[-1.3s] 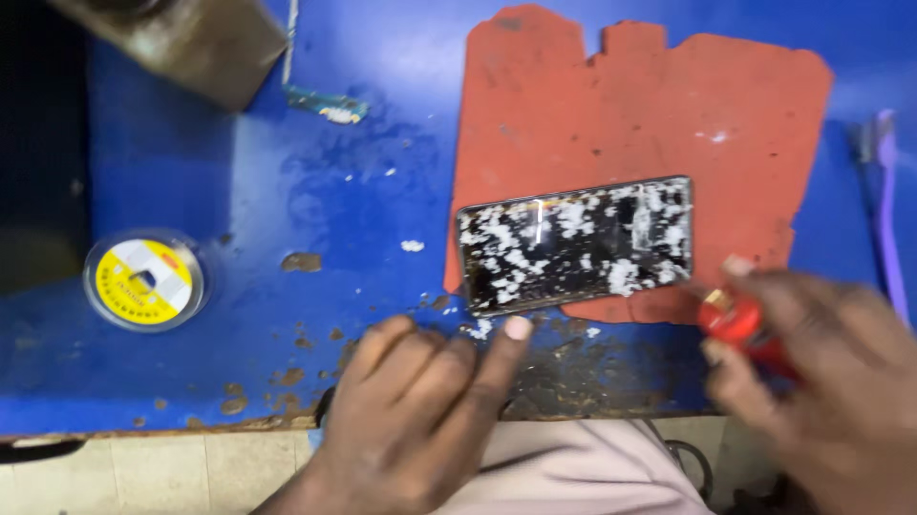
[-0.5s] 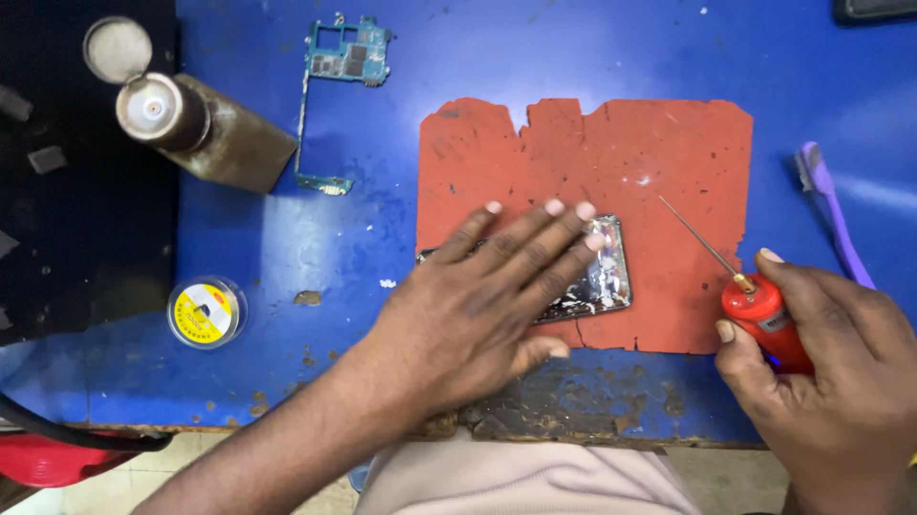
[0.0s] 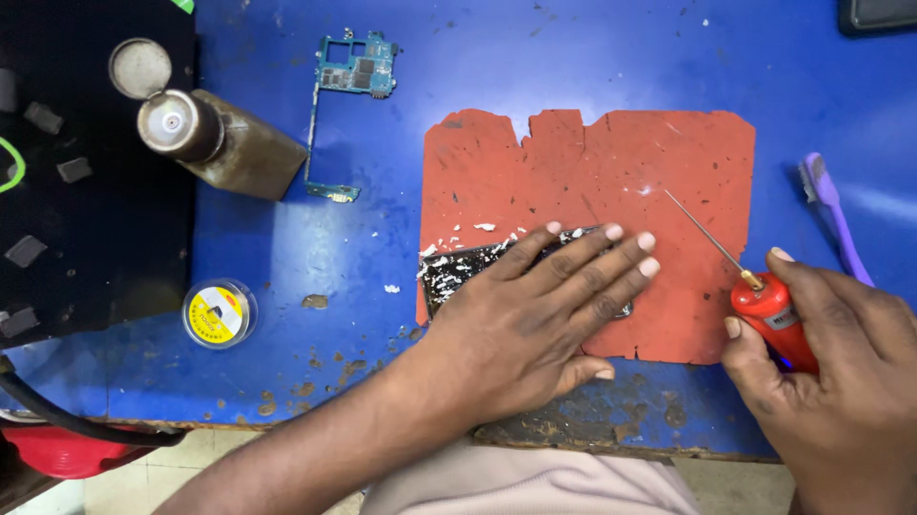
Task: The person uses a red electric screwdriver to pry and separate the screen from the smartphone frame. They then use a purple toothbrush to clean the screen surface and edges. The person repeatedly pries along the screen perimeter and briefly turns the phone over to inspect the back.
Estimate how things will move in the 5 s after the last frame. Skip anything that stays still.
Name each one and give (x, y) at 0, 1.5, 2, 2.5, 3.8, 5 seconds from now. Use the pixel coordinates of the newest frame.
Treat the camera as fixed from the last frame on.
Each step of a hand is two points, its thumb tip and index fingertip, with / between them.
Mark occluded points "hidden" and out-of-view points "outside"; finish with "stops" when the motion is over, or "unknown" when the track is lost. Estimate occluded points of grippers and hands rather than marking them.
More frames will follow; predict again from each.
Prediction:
black smartphone: (494, 267) (494, 267) (494, 267) (295, 356) (241, 351) (273, 344)
red electric screwdriver: (777, 322) (627, 371) (620, 393) stops
purple toothbrush: (842, 236) (842, 236) (842, 236) (842, 236) (842, 236) (414, 395)
left hand: (618, 370)/(651, 248) (462, 394)/(474, 287) (193, 317)/(152, 231) (230, 390)/(198, 305) (216, 324)/(237, 278) (283, 427)/(229, 333)
right hand: (743, 318)/(781, 275) (611, 362)/(644, 321) (475, 378)/(492, 314) (355, 400)/(316, 296) (281, 426)/(238, 336) (351, 430)/(318, 391)

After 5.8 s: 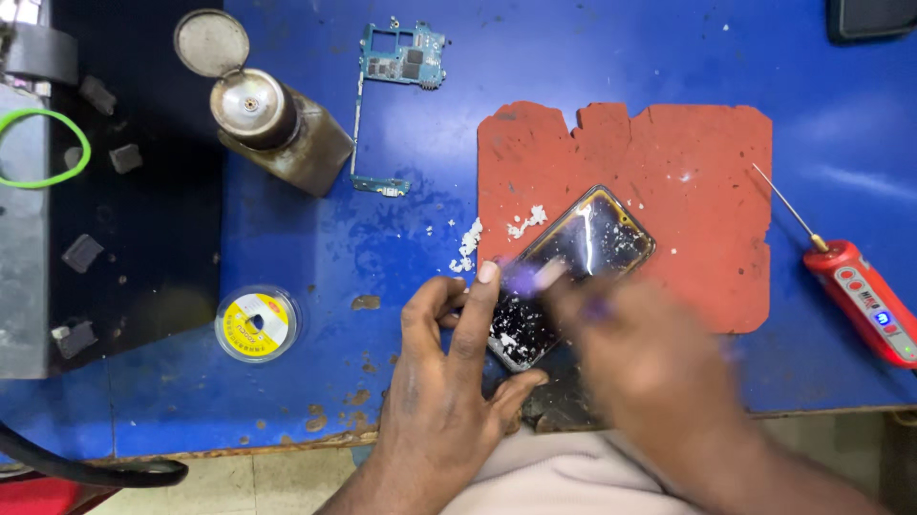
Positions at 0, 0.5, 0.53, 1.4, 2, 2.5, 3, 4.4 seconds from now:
black smartphone: (566, 272) (558, 281) (558, 280) (571, 283) (565, 280) (568, 281) (571, 282) (564, 296)
purple toothbrush: (598, 308) (680, 257) (668, 267) (722, 229) (677, 272) (741, 272) (657, 341) (590, 341)
left hand: (535, 383)/(484, 272) (534, 384)/(476, 273) (534, 384)/(477, 274) (540, 388)/(481, 275) (541, 385)/(483, 275) (539, 386)/(481, 276) (539, 388)/(485, 279) (530, 399)/(488, 296)
right hand: (586, 314)/(545, 270) (640, 267)/(615, 216) (616, 285)/(589, 239) (686, 254)/(660, 198) (637, 269)/(627, 250) (699, 287)/(670, 234) (655, 345)/(621, 301) (579, 356)/(542, 317)

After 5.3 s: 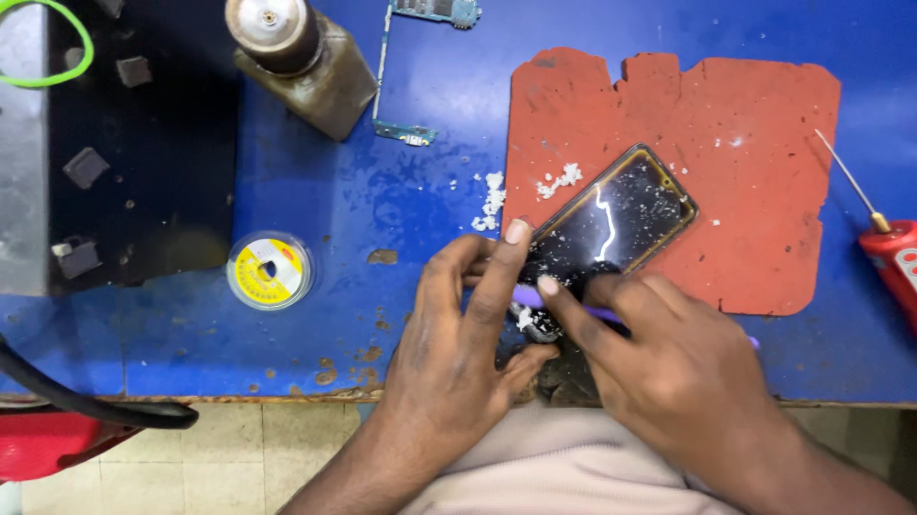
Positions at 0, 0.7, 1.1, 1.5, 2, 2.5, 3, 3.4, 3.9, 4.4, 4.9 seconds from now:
black smartphone: (599, 239) (597, 235) (597, 236) (603, 239) (605, 239) (601, 242) (600, 229) (605, 239) (625, 255) (653, 266) (656, 316)
purple toothbrush: (609, 316) (653, 338) (687, 327) (663, 347) (764, 279) (674, 247) (630, 271) (785, 167) (792, 198) stops
left hand: (546, 358)/(515, 231) (549, 351)/(514, 222) (551, 351)/(515, 224) (552, 349)/(515, 227) (551, 351)/(516, 230) (550, 354)/(510, 233) (549, 354)/(515, 231) (563, 356)/(530, 232) (593, 354)/(524, 198) (684, 372)/(600, 199) (640, 286)/(643, 229)
right hand: (600, 343)/(551, 290) (637, 358)/(581, 313) (664, 355)/(624, 311) (634, 331)/(629, 312) (719, 280)/(700, 242) (634, 250)/(608, 194) (623, 269)/(579, 208) (777, 212)/(755, 147) (704, 298)/(760, 180) (662, 282)/(652, 213) (648, 334)/(651, 225)

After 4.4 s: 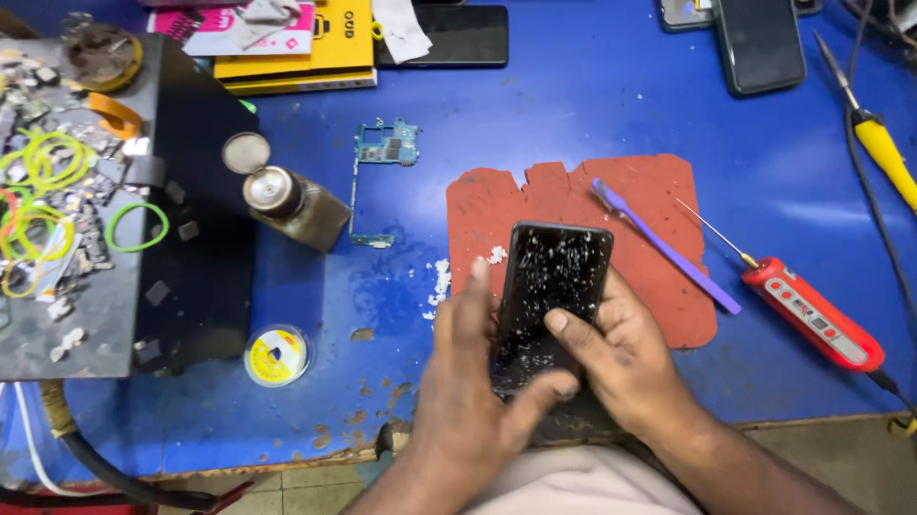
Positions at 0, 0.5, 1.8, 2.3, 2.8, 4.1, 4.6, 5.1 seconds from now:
black smartphone: (550, 308) (540, 341) (546, 334) (557, 325) (555, 328) (552, 327) (557, 328) (516, 328)
left hand: (571, 383)/(473, 264) (509, 317)/(506, 280) (508, 317)/(503, 282) (506, 306)/(502, 269) (504, 301)/(502, 269) (523, 333)/(491, 242) (524, 351)/(482, 246) (453, 298)/(454, 253)
right hand: (555, 318)/(545, 269) (548, 358)/(539, 277) (564, 350)/(551, 274) (574, 343)/(566, 263) (572, 342)/(564, 261) (567, 334)/(566, 252) (570, 336)/(576, 243) (558, 380)/(540, 300)

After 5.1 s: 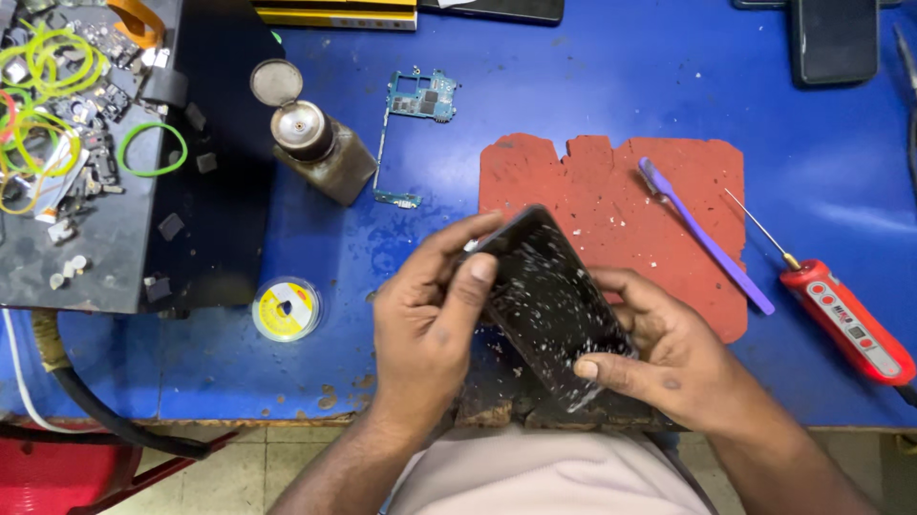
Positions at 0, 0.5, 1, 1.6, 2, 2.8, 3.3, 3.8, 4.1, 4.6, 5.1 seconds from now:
black smartphone: (552, 308) (602, 300) (621, 291) (599, 272) (605, 245) (713, 283) (705, 279) (631, 307) (602, 309) (647, 267) (658, 256)
left hand: (493, 267)/(497, 219) (551, 333)/(542, 292) (634, 298)/(597, 203) (823, 314)/(849, 183) (893, 289)/outside (760, 149)/(785, 16) (673, 276)/(655, 186) (598, 291)/(601, 264) (573, 286)/(580, 254) (513, 237)/(528, 227) (624, 251)/(628, 224)
right hand: (586, 367)/(573, 282) (646, 295)/(654, 241) (653, 316)/(635, 259) (796, 303)/(757, 235) (811, 324)/(786, 273) (855, 294)/(807, 252) (842, 290)/(787, 247) (620, 347)/(672, 266) (604, 355)/(628, 269) (616, 321)/(707, 229) (640, 339)/(700, 220)

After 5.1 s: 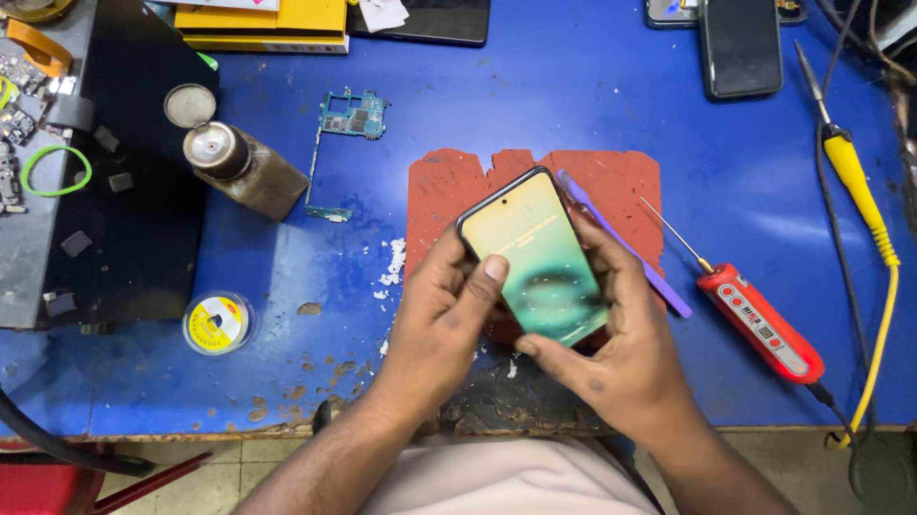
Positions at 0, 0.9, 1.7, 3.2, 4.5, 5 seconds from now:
black smartphone: (539, 262) (513, 280) (518, 285) (511, 287) (489, 291) (489, 291)
red electric screwdriver: (759, 322) (759, 322) (759, 322) (641, 333) (679, 306) (746, 327)
left hand: (499, 258)/(515, 232) (456, 262)/(478, 242) (451, 260)/(479, 242) (483, 287)/(493, 245) (523, 414)/(547, 363) (715, 439)/(697, 440)
right hand: (525, 342)/(579, 227) (578, 292)/(557, 247) (570, 310)/(572, 257) (610, 348)/(606, 268) (679, 334)/(687, 222) (757, 373)/(783, 237)

